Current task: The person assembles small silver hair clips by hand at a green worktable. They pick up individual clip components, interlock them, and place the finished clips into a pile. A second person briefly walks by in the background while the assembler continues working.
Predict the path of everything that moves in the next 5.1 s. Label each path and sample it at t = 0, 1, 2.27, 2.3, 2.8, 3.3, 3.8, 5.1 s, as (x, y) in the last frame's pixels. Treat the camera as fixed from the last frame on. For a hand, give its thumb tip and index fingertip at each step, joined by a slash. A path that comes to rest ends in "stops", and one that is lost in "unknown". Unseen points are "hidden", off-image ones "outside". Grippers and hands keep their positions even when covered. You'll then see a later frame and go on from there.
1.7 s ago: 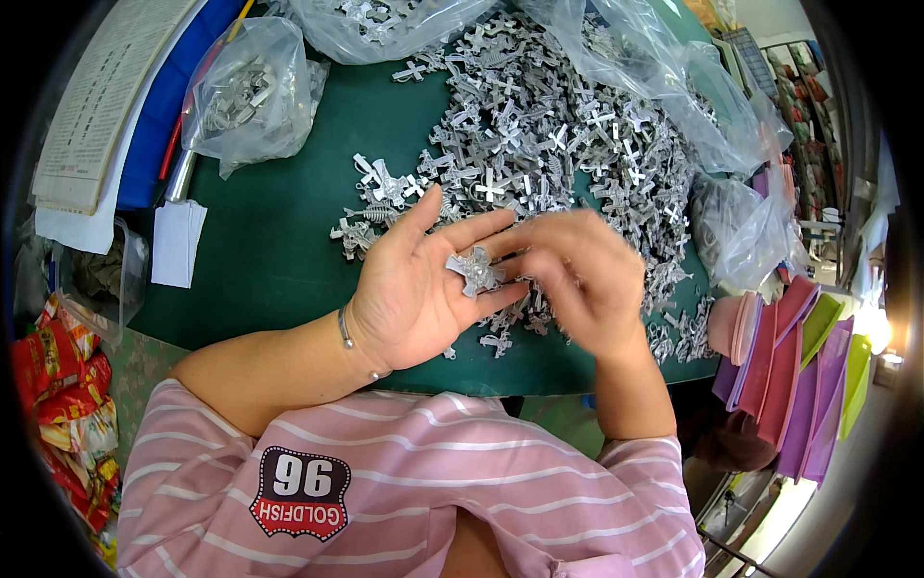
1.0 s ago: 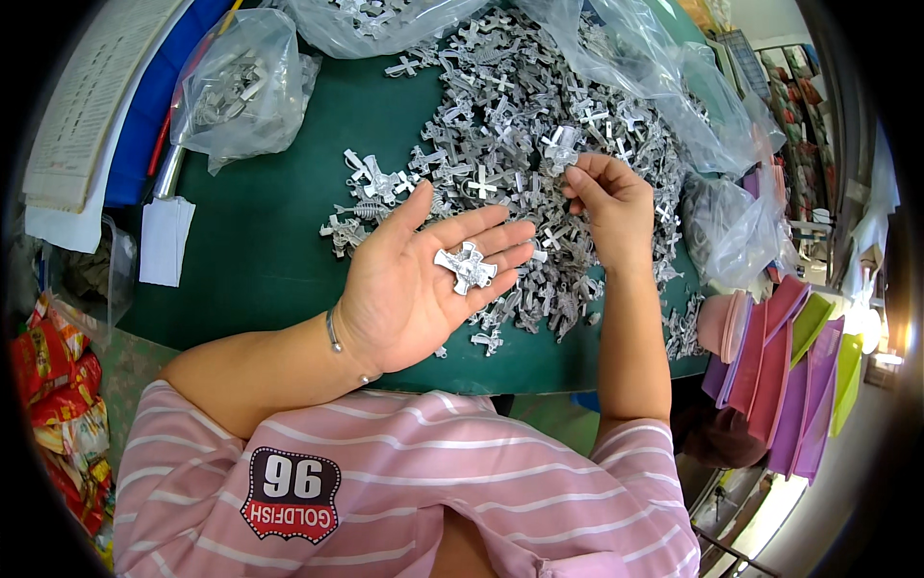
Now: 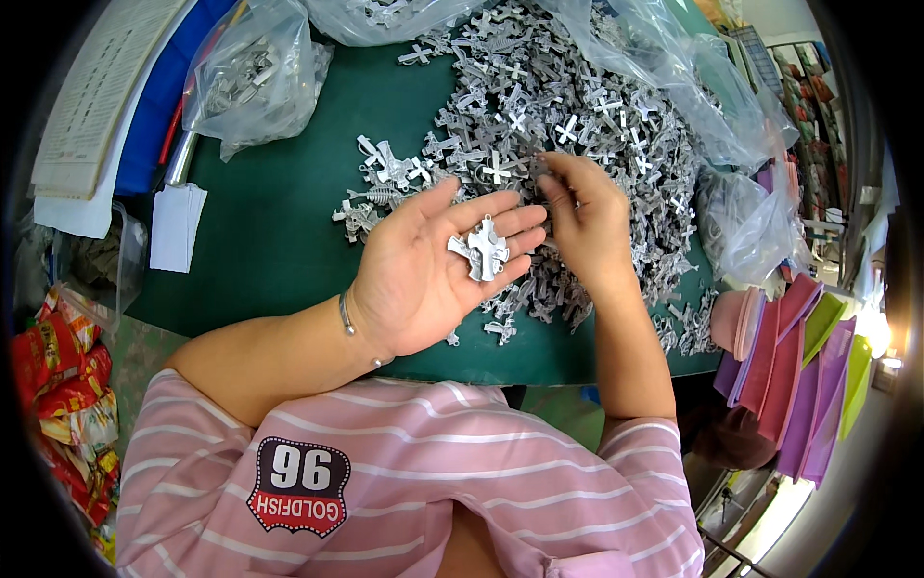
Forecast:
first bunch of silver cross pendants: (479, 250) (444, 219) (477, 322) (477, 321) (475, 311) hidden hidden hidden
left hand: (443, 173)/(519, 199) (440, 162)/(474, 179) (494, 276)/(521, 297) (494, 278)/(521, 297) (494, 252)/(524, 284) outside (484, 203)/(513, 206) (504, 294)/(530, 296)
right hand: (547, 181)/(552, 154) (495, 306)/(497, 287) (554, 245)/(563, 237) (560, 243)/(569, 236) (532, 304)/(540, 293) (541, 221)/(549, 201) (614, 194)/(612, 187) (572, 282)/(582, 272)

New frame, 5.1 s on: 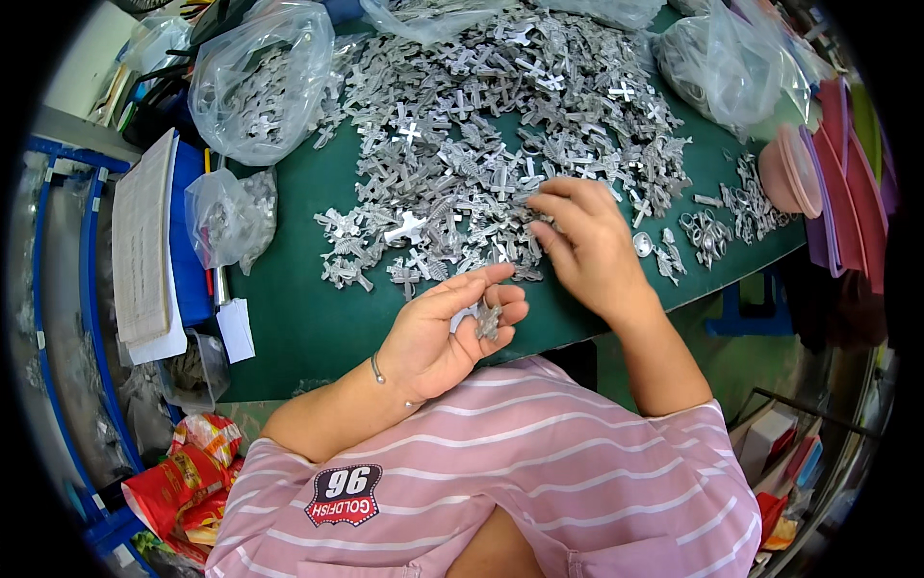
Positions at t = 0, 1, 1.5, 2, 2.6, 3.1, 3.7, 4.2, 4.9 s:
second bunch of silver cross pendants: (485, 318) (415, 318) (388, 357) (407, 333) (401, 337) (396, 335) (395, 329) (403, 325) (264, 101)
left hand: (468, 273)/(503, 264) (393, 271)/(443, 276) (384, 306)/(396, 335) (395, 289)/(427, 299) (398, 291)/(411, 304) (388, 287)/(406, 300) (387, 285)/(412, 293) (391, 280)/(418, 288) (229, 113)/(293, 90)
right hand: (535, 231)/(536, 217) (443, 212)/(427, 223) (379, 270)/(378, 256) (406, 257)/(407, 252) (371, 177)/(369, 173) (358, 159)/(349, 158) (335, 192)/(331, 184) (352, 201)/(339, 179) (456, 195)/(460, 187)

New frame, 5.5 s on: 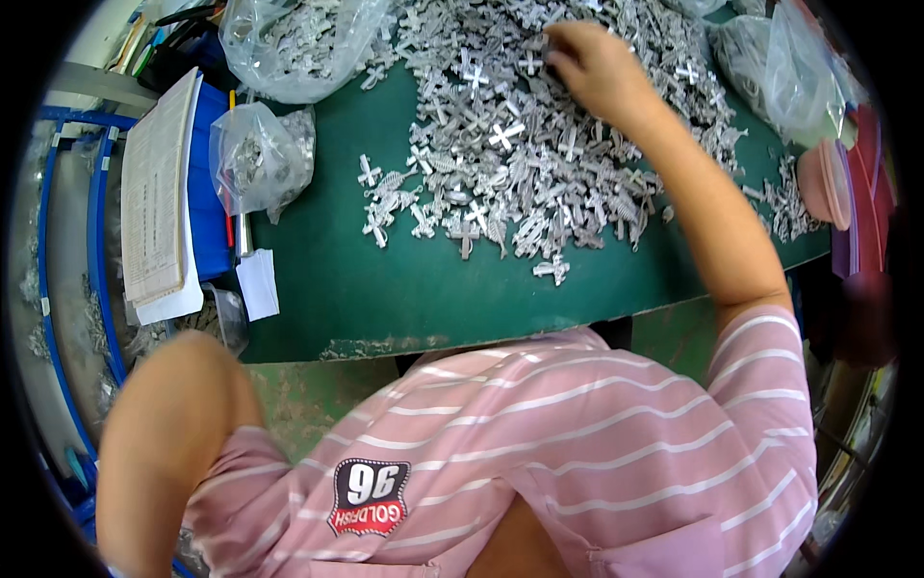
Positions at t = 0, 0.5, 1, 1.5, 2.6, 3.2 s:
silver fishbone pendant: hidden hidden (553, 172) (486, 292) (478, 317) (478, 317)
silver fishbone pendant: (497, 233) (497, 233) (497, 233) (497, 233) (493, 271) (416, 276)
left hand: outside outside outside outside (476, 272)/(481, 250) (376, 243)/(395, 245)
right hand: (547, 56)/(545, 37) (555, 124)/(542, 101) (578, 166)/(571, 155) (526, 308)/(520, 299) (515, 274)/(506, 254) (496, 315)/(495, 295)

